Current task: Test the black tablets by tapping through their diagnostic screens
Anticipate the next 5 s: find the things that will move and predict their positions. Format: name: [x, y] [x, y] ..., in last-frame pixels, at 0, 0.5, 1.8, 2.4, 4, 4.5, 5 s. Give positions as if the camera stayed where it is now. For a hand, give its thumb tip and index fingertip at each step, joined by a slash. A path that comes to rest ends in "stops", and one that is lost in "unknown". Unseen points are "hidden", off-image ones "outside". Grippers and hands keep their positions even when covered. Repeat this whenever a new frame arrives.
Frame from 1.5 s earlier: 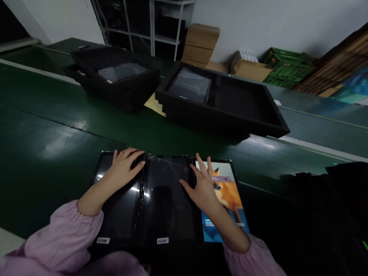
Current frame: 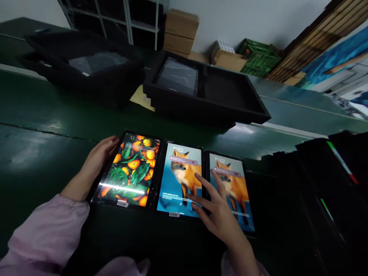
black tablet: [129, 170] [142, 166] stops
left hand: [115, 141]/[117, 138] [111, 152]/[114, 148] [126, 192]/[116, 152] [129, 174]/[114, 146] unknown
right hand: [193, 200]/[186, 194] [239, 194]/[230, 192] [198, 215]/[190, 221] [258, 217]/[245, 218] [247, 215]/[233, 210] [242, 215]/[228, 211] [185, 214]/[176, 209]

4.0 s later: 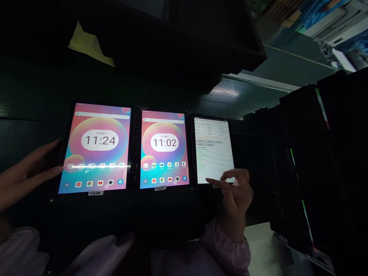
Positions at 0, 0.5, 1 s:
right hand: [221, 179]/[208, 177] [216, 180]/[203, 179] [158, 192]/[148, 189]

